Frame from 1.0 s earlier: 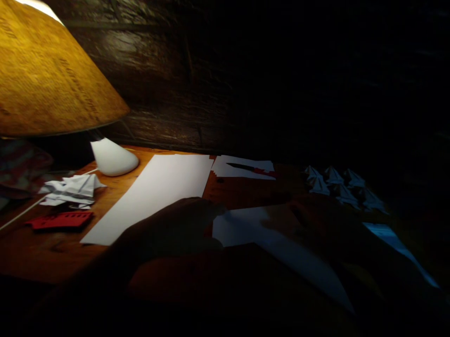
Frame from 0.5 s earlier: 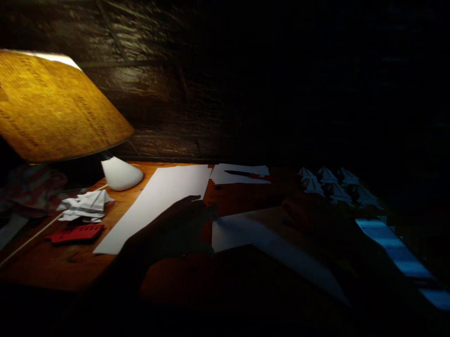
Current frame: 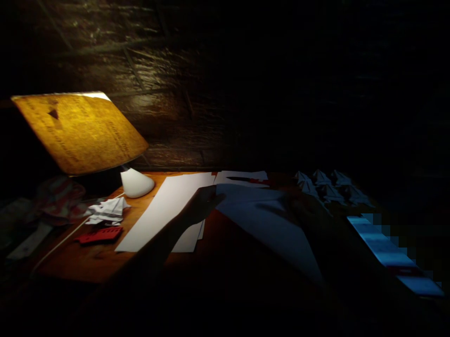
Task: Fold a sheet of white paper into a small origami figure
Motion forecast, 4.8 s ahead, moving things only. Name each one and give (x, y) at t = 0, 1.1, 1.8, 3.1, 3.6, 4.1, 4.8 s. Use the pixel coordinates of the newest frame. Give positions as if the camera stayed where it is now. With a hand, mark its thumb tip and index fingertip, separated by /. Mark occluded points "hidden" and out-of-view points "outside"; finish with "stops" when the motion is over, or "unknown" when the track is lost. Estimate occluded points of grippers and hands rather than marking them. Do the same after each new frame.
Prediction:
creased white paper sheet: (264, 217) (274, 207) (264, 244) (258, 247) (258, 246) stops
left hand: (226, 195)/(227, 199) (231, 205)/(233, 188) (233, 202)/(231, 198) (256, 240)/(256, 207) (257, 235)/(257, 207) (256, 236)/(256, 205) (253, 230)/(255, 204)

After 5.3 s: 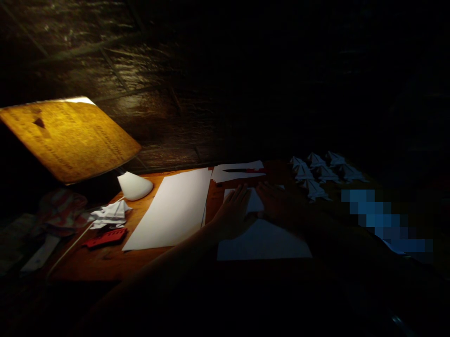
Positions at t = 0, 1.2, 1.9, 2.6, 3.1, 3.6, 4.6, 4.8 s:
left hand: (259, 215)/(253, 192) (256, 212)/(253, 189) (254, 212)/(255, 192) (255, 211)/(252, 190) (257, 211)/(246, 190) (256, 211)/(242, 190) (257, 213)/(252, 192) (257, 214)/(255, 194)
right hand: (255, 216)/(254, 189) (250, 219)/(251, 193) (253, 210)/(255, 190) (256, 205)/(265, 186) (265, 203)/(268, 192) stops

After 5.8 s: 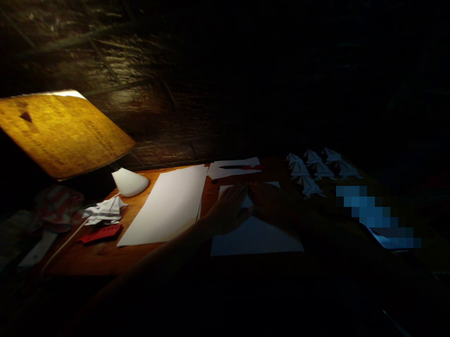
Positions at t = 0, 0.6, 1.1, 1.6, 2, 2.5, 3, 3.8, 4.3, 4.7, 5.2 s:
left hand: (252, 210)/(251, 190) (248, 212)/(250, 190) (248, 210)/(250, 188) (248, 205)/(239, 191) (247, 207)/(237, 191) (246, 207)/(236, 190) (246, 206)/(242, 186) (246, 210)/(251, 196) (246, 210)/(250, 196) (245, 208)/(249, 194) (246, 208)/(240, 192)

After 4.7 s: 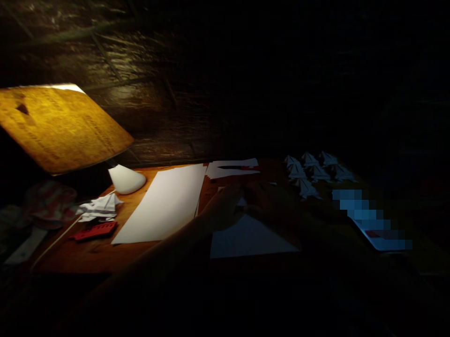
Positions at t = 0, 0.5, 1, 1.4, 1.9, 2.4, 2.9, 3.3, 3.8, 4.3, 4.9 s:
creased white paper sheet: (250, 220) (251, 219) (251, 219) (251, 219) (238, 216) (238, 216) (242, 220) (241, 219) (231, 219) (227, 218) (231, 217)
red-handled knife: (238, 168) (238, 168) (238, 168) (238, 168) (238, 168) (238, 168) (238, 168) (238, 168) (239, 167) (255, 160) (303, 195)
left hand: (243, 208)/(247, 195) (244, 208)/(238, 192) (245, 210)/(232, 191) (244, 209)/(233, 191) (229, 204)/(238, 185) (232, 199)/(242, 192) (240, 206)/(246, 193) (235, 197)/(245, 195) (227, 203)/(242, 197) (221, 199)/(237, 198) (230, 200)/(243, 195)
right hand: (244, 207)/(248, 188) (255, 192)/(270, 179) (256, 193)/(271, 179) (255, 196)/(267, 180) (257, 203)/(262, 188) (261, 198)/(260, 195) (262, 194)/(260, 194) (264, 181)/(264, 183) (252, 167)/(256, 166) (261, 165)/(262, 162) (310, 201)/(306, 195)

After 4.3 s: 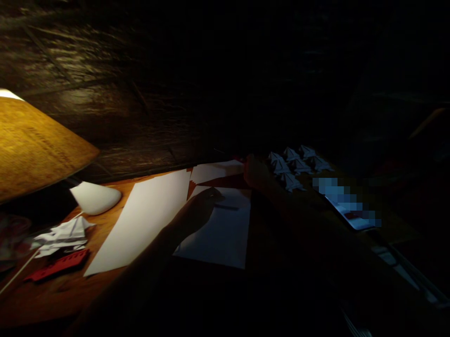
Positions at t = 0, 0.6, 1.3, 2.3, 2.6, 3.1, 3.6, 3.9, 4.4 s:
creased white paper sheet: (218, 223) (222, 222) (225, 227) (227, 230) stops
red-handled knife: (240, 160) (289, 190) hidden (267, 202) (266, 201) stops
left hand: (209, 205)/(226, 201) (219, 204)/(232, 197) (230, 217)/(242, 200) (238, 239)/(253, 217) stops
right hand: (246, 165)/(248, 162) (296, 195)/(291, 190) (281, 217)/(280, 205) (280, 205)/(275, 205) (285, 204)/(279, 204) (289, 204)/(283, 204) (279, 203)/(274, 203) (288, 204)/(282, 202) (281, 201)/(276, 203)

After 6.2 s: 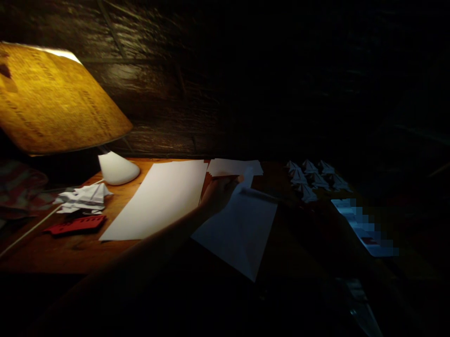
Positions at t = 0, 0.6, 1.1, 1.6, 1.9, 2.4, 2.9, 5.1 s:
red-handled knife: (274, 199) (271, 194) (269, 190) (267, 190) (271, 190) (267, 178) (269, 174) hidden
left hand: (240, 180)/(238, 189) (245, 194)/(247, 194) (250, 238)/(256, 207) (250, 238)/(255, 207) (249, 229)/(252, 203) (246, 207)/(238, 191) (239, 197)/(239, 191) (243, 204)/(250, 199)
right hand: (306, 208)/(303, 208) (279, 199)/(270, 196) (275, 197)/(267, 194) (274, 196)/(268, 193) (280, 192)/(276, 192) (283, 186)/(280, 184) (284, 184)/(282, 182) unknown

